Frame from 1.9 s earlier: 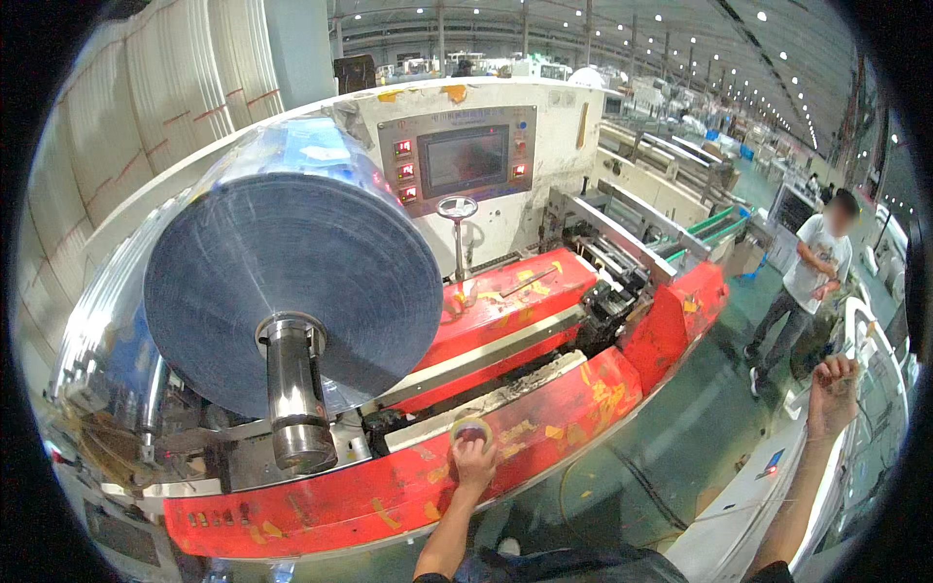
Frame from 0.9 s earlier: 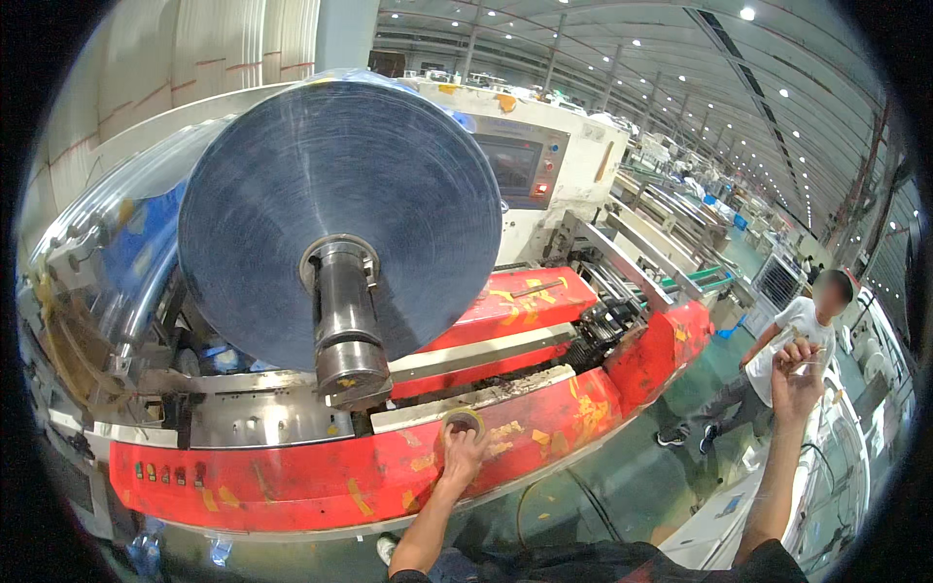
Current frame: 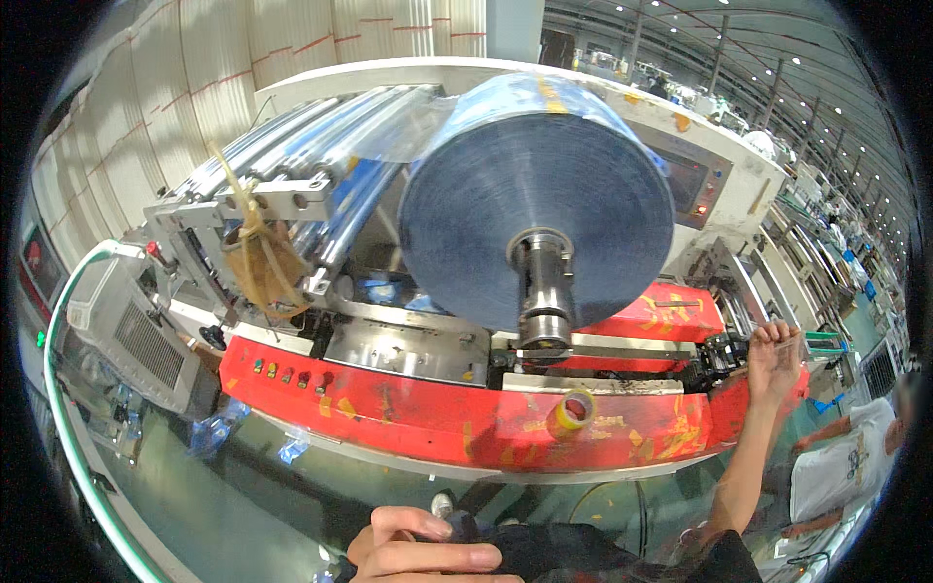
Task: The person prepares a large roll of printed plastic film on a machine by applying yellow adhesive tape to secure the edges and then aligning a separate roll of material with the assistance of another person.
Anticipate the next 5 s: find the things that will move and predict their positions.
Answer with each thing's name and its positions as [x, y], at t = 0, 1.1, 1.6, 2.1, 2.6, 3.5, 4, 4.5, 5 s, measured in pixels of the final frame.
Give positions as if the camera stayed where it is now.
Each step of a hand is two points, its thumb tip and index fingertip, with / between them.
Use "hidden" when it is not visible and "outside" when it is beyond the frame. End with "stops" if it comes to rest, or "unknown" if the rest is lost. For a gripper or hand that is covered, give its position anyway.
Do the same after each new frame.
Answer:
strip of clear tape: [685, 510] [558, 167] [628, 130] [632, 178] [534, 138] [461, 96] [465, 86] stops
left hand: outside [328, 326]/[310, 318] [367, 284]/[352, 262] [364, 287]/[352, 279] [350, 334]/[353, 330] [429, 193]/[446, 181] [403, 206]/[429, 173] [430, 212]/[456, 189] [438, 185]/[454, 156]
right hand: [800, 341]/[795, 332] [765, 41]/[754, 33] [750, 69]/[745, 63] [766, 87]/[758, 81] outside [450, 12]/[455, 14] [467, 7]/[471, 9] outside outside

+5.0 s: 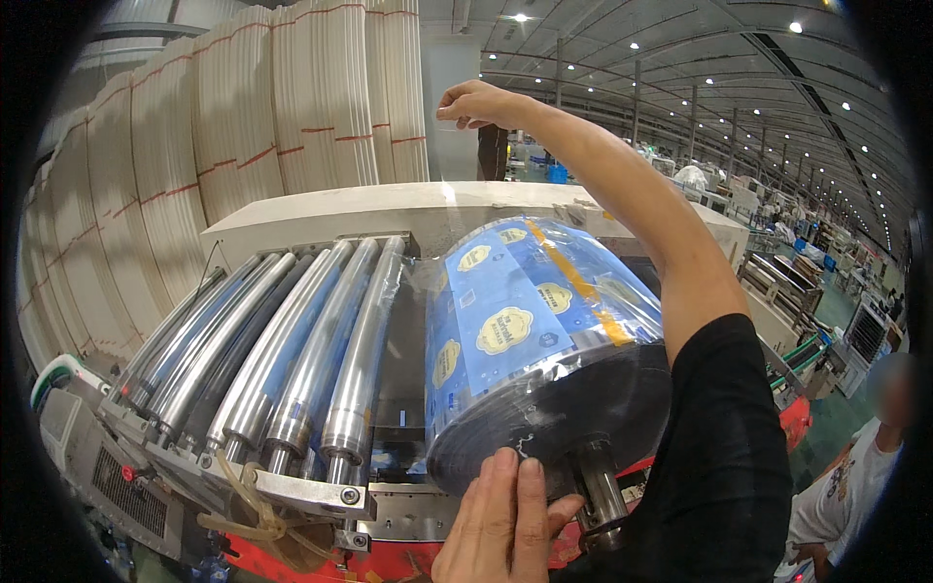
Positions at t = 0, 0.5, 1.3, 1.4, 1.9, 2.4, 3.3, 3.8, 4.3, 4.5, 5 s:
strip of clear tape: [474, 284] [474, 284] [476, 284] [474, 285] [477, 299] [485, 305] [483, 325] [492, 331] stops
left hand: [527, 498]/[540, 465] [510, 494]/[532, 461] [518, 482]/[542, 455] [520, 474]/[545, 445] [519, 455]/[541, 436] [528, 459]/[548, 439] [544, 468]/[553, 444] [555, 464]/[559, 443] [558, 465]/[558, 444] [563, 465]/[561, 443] [564, 459]/[560, 439]
right hand: [435, 115]/[439, 117] [436, 120]/[442, 123] [433, 131]/[442, 131] [431, 136]/[439, 135] [431, 165]/[438, 162] [437, 187]/[444, 184] [455, 227]/[461, 222] [463, 238]/[466, 233] [464, 238]/[466, 234] [459, 225]/[462, 221] [456, 220]/[453, 219]

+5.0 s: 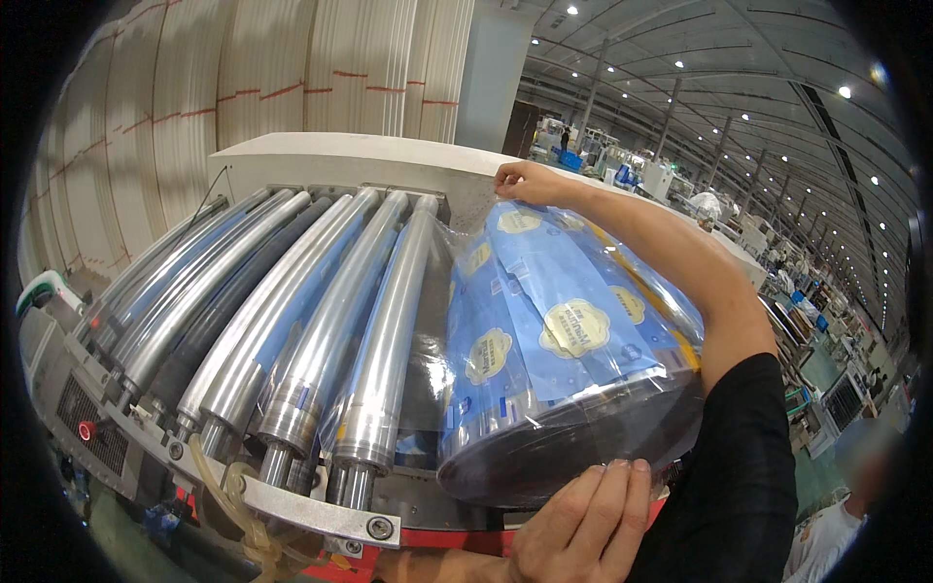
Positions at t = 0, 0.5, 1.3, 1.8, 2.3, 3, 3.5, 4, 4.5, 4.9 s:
large roll of blue printed film: [566, 347] [568, 347] [568, 339] [564, 343] [568, 350] [587, 366] [629, 408] [610, 398] [615, 388] [613, 389]
strip of clear tape: [539, 318] [550, 318] [557, 309] [561, 315] [558, 325] [608, 418] [624, 407] [597, 338] [606, 362] [606, 353]
left hand: [635, 491]/[638, 470] [660, 500]/[642, 474] [655, 490]/[654, 469] [650, 488]/[659, 468] [656, 490]/[647, 466] [622, 480]/[644, 465] [613, 442]/[633, 391] [538, 476]/[615, 353] [577, 353]/[611, 327] [575, 367]/[606, 332]
right hand: [502, 193]/[498, 191] [501, 186]/[499, 182] [508, 161]/[501, 159] [509, 190]/[508, 182] [510, 219]/[504, 203] [665, 390]/[621, 322] [614, 360]/[623, 350] [631, 352]/[630, 339] [648, 351]/[650, 360] [644, 354]/[642, 364]

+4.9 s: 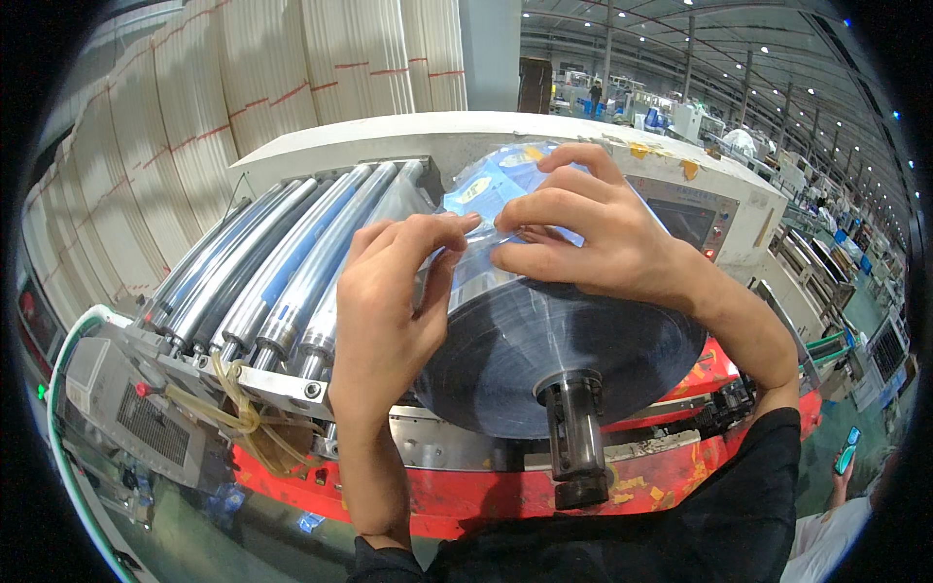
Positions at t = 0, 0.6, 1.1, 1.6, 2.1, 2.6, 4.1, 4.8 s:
large roll of blue printed film: [547, 297] [557, 299] [558, 298] [548, 301] [534, 235] [499, 246] [549, 271] [553, 277]
strip of clear tape: [478, 248] [487, 223] [485, 222] [461, 223] hidden hidden hidden hidden
left hand: [455, 263]/[465, 227] [471, 236]/[477, 220] [470, 235]/[475, 218] [498, 221]/[497, 215] [450, 214]/[466, 206] [422, 209]/[446, 195] [470, 131]/[487, 127] [470, 135]/[475, 125]
right hand: [534, 250]/[516, 255] [506, 241]/[513, 213] [511, 219]/[507, 210] [510, 203]/[503, 193] [493, 262]/[481, 238] [537, 279]/[501, 246] [483, 124]/[491, 129] [485, 128]/[497, 134]

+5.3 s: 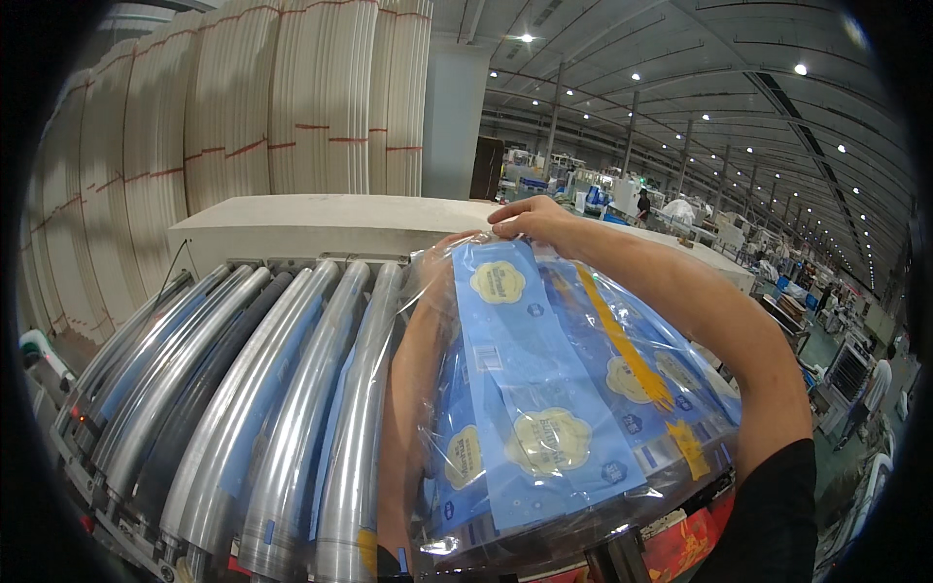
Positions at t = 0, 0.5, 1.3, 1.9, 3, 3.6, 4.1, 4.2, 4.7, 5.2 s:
yellow tape roll: hidden hidden hidden hidden hidden hidden [593, 581] [594, 576] outside outside
large roll of blue printed film: [566, 405] [565, 406] [566, 406] [564, 408] [565, 409] [548, 445] stops
left hand: [484, 243]/[480, 231] [491, 247]/[490, 237] [480, 249]/[479, 239] [472, 244]/[471, 233] [450, 271]/[442, 251] [387, 418]/[399, 401] outside outside/[596, 582] outside outside
right hand: [494, 229]/[493, 228] [492, 230]/[495, 233] [482, 230]/[483, 233] [477, 231]/[482, 243] [499, 231]/[509, 215] [849, 436]/[840, 423] outside/[630, 575] outside outside/[655, 576] outside

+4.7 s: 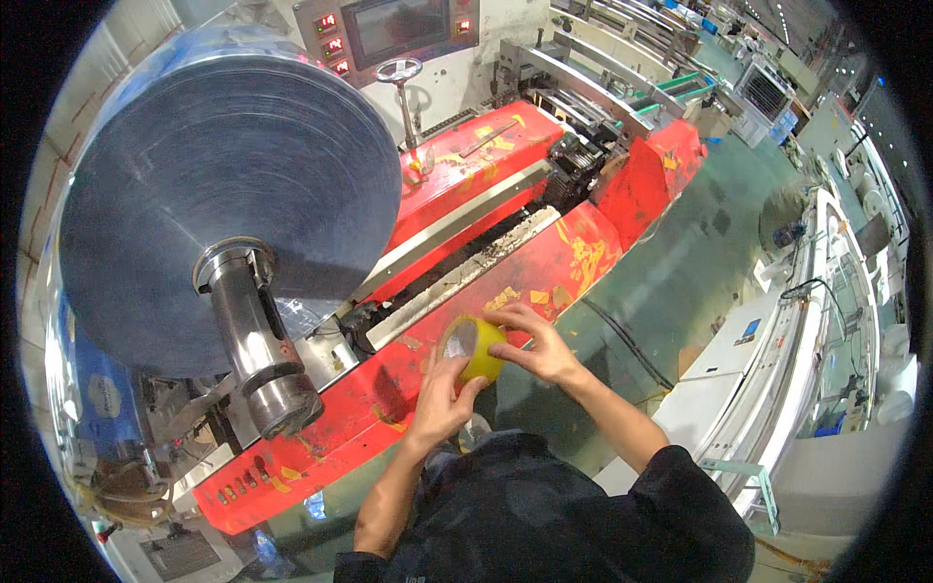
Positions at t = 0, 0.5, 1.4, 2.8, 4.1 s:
yellow tape roll: [474, 350] [469, 381] [428, 412] outside [459, 439]
strip of clear tape: hidden [502, 339] [557, 358] [590, 492] [639, 408]
left hand: [480, 380]/[469, 359] [462, 411]/[459, 392] [439, 419]/[418, 414] outside [474, 442]/[460, 430]
right hand: [494, 352]/[490, 311] [513, 331]/[518, 328] [668, 311]/[673, 314] [822, 321]/[812, 312] [816, 311]/[808, 312]

